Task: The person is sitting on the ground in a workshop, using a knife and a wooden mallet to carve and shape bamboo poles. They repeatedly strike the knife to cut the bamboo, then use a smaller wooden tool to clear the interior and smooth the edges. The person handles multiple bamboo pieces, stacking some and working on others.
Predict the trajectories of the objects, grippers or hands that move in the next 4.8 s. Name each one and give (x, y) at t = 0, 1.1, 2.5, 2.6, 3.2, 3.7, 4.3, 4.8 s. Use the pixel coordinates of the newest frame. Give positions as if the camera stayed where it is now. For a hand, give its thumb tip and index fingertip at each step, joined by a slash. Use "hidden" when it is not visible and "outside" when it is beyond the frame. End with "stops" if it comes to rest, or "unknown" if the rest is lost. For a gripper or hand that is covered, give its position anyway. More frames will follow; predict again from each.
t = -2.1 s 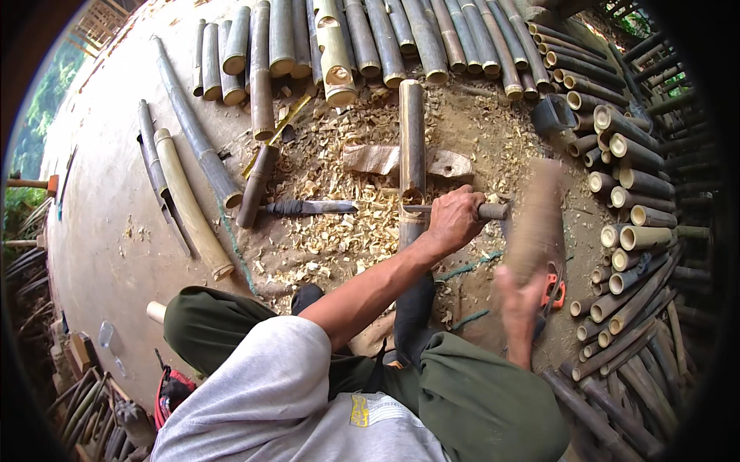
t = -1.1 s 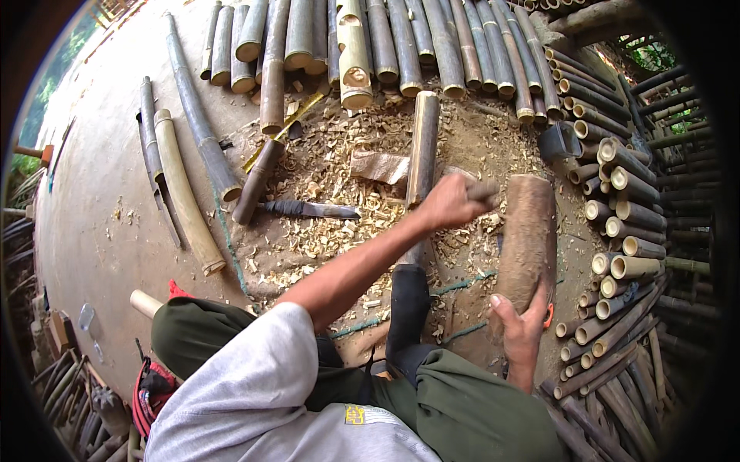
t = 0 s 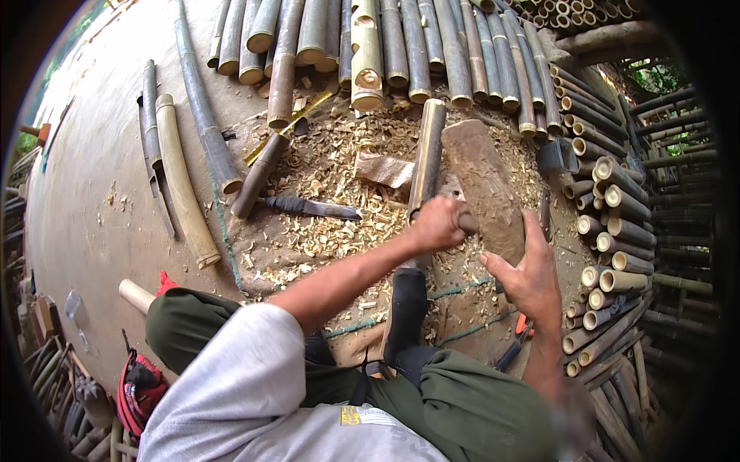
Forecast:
wooden log mallet: (486, 191) (365, 162) (388, 187) (376, 166) (409, 187) (479, 172) (524, 203) (551, 280)
chisel: (449, 218) hidden hidden (396, 209) (360, 166) (338, 142) stops
short brown bamboo tube: (260, 176) (260, 176) (260, 176) (260, 176) (260, 176) (267, 175) (381, 175) (459, 204)
left hand: (476, 227)/(471, 228) (421, 182)/(416, 167) (417, 181)/(420, 179) (423, 179)/(425, 180) (461, 195)/(458, 188) (294, 151)/(276, 143) (397, 175)/(392, 149) (465, 230)/(473, 200)
right hand: (492, 254)/(512, 212) (441, 211)/(383, 137) (450, 223)/(400, 155) (447, 217)/(399, 131) (469, 239)/(444, 172) (489, 227)/(501, 152) (521, 249)/(547, 194) (534, 332)/(563, 282)

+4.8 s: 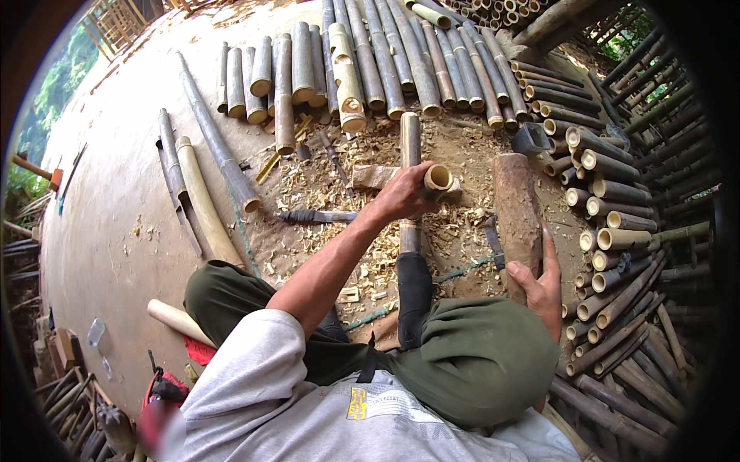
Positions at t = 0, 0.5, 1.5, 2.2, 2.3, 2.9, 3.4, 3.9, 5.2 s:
wooden log mallet: (518, 219) (432, 172) (439, 170) hidden hidden hidden hidden hidden (459, 302)
dark bamboo pole with carved hole: (410, 225) (410, 225) (410, 225) (410, 225) (410, 225) (410, 225) (406, 219) (418, 130) (393, 214)
short brown bamboo tube: (430, 185) (420, 205) (427, 199) (433, 199) (433, 199) (433, 199) (378, 193) (349, 95) (432, 197)
straight knife with black wrapped handle: (317, 216) (317, 216) (317, 216) (328, 216) (322, 215) (280, 174) stops
left hand: (440, 205)/(441, 180) (429, 205)/(432, 184) (433, 212)/(433, 193) (328, 211)/(313, 201) (317, 206)/(304, 199) (415, 216)/(402, 168) (381, 189)/(370, 180) (368, 114)/(367, 76) (328, 151)/(306, 138)
right hand: (514, 265)/(534, 223) (443, 218)/(463, 166) (443, 214)/(465, 168) (488, 328)/(514, 310) (485, 329)/(510, 312) (482, 351)/(503, 337) (483, 349)/(502, 337) (450, 220)/(465, 196) (417, 204)/(425, 186)

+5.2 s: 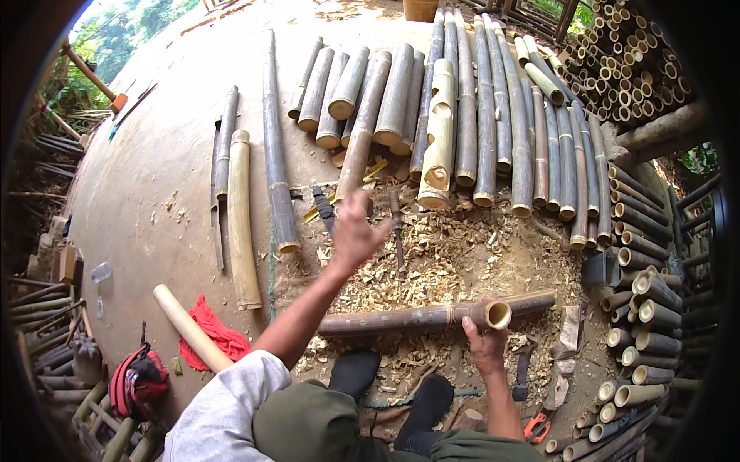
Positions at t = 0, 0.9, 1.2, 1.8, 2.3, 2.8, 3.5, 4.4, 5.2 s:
dark bamboo pole with carved hole: (434, 316) (436, 325) (442, 324) (439, 323) (424, 323) (422, 317) (418, 320) (413, 325) (413, 325)
short brown bamboo tube: (482, 314) (470, 350) (468, 354) (468, 352) (470, 347) (473, 330) (447, 352) stops
reddish-brown bamboo pole: (363, 125) (356, 179) (391, 240) (428, 279) (421, 285) (415, 293) (403, 302) (439, 298) (420, 301)
curved-blade knife: (521, 375) (521, 375) (521, 375) (521, 375) (521, 375) hidden hidden (512, 367) (495, 360)
left hand: (389, 223)/(369, 196) (362, 151)/(364, 157) (421, 241)/(414, 239) (393, 295)/(399, 263) (409, 325)/(406, 275) (412, 327)/(412, 280) (384, 332)/(394, 287) (367, 334)/(368, 282) (380, 343)/(385, 287)
right hand: (464, 321)/(479, 303) (455, 358)/(478, 337) (452, 364)/(477, 342) (452, 361)/(477, 340) (460, 357)/(482, 334) (472, 337)/(489, 314) (471, 357)/(491, 330) (505, 388)/(509, 385) (488, 373)/(481, 365)

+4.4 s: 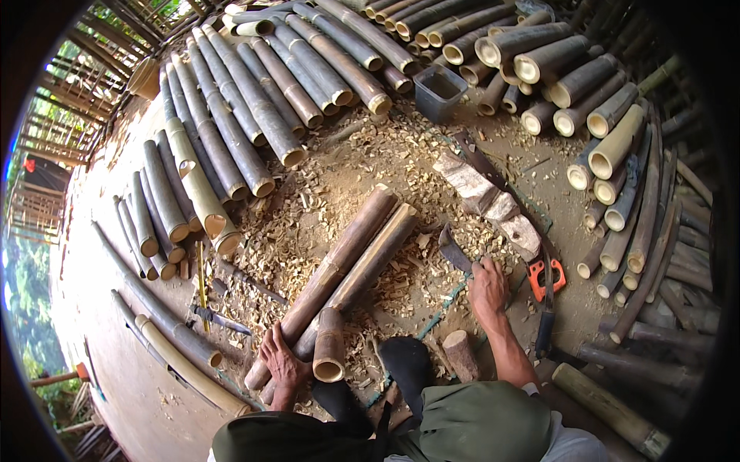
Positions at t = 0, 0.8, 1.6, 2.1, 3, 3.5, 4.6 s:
dark bamboo pole with carved hole: (353, 289) (353, 289) (353, 289) (353, 289) (353, 289) (338, 313) (195, 302)
short brown bamboo tube: (330, 344) (330, 344) (330, 344) (330, 344) (330, 344) (334, 332) (173, 298)
reddish-brown bamboo pole: (327, 281) (303, 306) (303, 306) (303, 306) (303, 306) (303, 306) (297, 299)
curved-blade knife: (460, 256) (390, 298) (332, 313) (324, 314) (465, 277) (458, 279) (468, 293)
notched wooden support block: (489, 203) (489, 203) (489, 203) (489, 203) (489, 203) (489, 203) (485, 187)
left hand: (318, 353)/(273, 323) (327, 353)/(280, 319) (324, 352)/(280, 318) (326, 352)/(281, 317) (327, 352)/(285, 319) (314, 362)/(296, 341) (307, 331)/(281, 307)
right hand: (475, 278)/(476, 273) (408, 309)/(403, 302) (362, 313)/(367, 311) (362, 318)/(357, 308) (471, 283)/(482, 270) (468, 285)/(476, 276) (519, 234)/(528, 206)

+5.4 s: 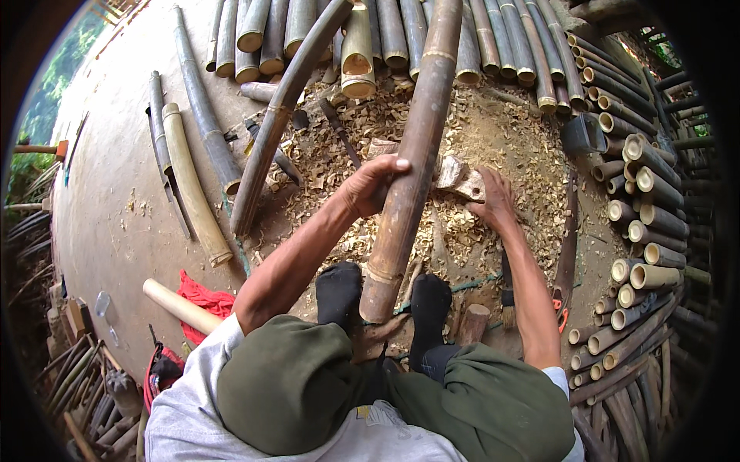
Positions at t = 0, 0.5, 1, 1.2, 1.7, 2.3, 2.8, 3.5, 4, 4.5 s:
dark bamboo pole with carved hole: (277, 115) (277, 115) (277, 115) (277, 115) (277, 115) (277, 115) (277, 115) (277, 115) (248, 114) (308, 138)
short brown bamboo tube: (264, 92) (264, 92) (264, 92) (264, 92) (264, 92) (264, 92) (264, 92) (264, 92) (282, 95) (372, 171)
reddish-brown bamboo pole: (417, 156) (431, 199) (432, 202) (432, 204) (434, 191) stops
straight knife with black wrapped handle: (279, 156) (279, 156) (279, 156) (279, 156) (271, 156) (289, 166) (299, 179) (439, 263) (520, 246) (507, 246)
yellow ruler: hidden hidden hidden hidden hidden (314, 100) (309, 130) (331, 145) stops
left hand: (407, 165)/(423, 158) (432, 248)/(410, 220) (436, 248)/(411, 231) (442, 244)/(417, 227) (300, 171)/(289, 177) (298, 183)/(300, 189) (321, 206)/(320, 215) (344, 187)/(330, 159) (259, 147)/(254, 128) (321, 180)/(312, 161)
right hand: (466, 210)/(475, 168) (465, 211)/(480, 169) (463, 343)/(483, 334) (461, 336)/(481, 329) (462, 339)/(481, 334) (469, 309)/(485, 300) (402, 256)/(407, 233) (474, 289)/(485, 280) (506, 276)/(504, 277) (489, 270)/(487, 265)

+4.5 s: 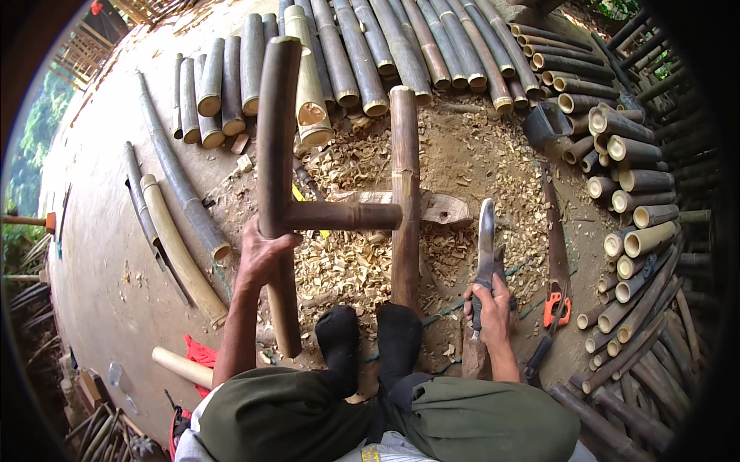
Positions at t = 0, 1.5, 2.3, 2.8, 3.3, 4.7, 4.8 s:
dark bamboo pole with carved hole: (275, 196) (291, 211) (248, 227) (249, 247) stops
short brown bamboo tube: (342, 216) (354, 223) (304, 243) (291, 260) stops
reddish-brown bamboo pole: (406, 225) (406, 225) (406, 225) (406, 225) (419, 236) (419, 212) (419, 212)
straight knife with black wrapped handle: (484, 260) (437, 206) (528, 234) hidden hidden (410, 222) (383, 227)
left hand: (295, 236)/(284, 217) (310, 237)/(306, 229) (264, 259)/(257, 242) (393, 272)/(375, 248) (429, 278)/(413, 263) (442, 249)/(447, 244) (409, 243)/(416, 239)
right hand: (476, 284)/(474, 279) (455, 237)/(458, 240) (545, 248)/(554, 253) (460, 375)/(476, 371) (461, 379)/(476, 370) (448, 271)/(465, 235) (456, 286)/(482, 254)

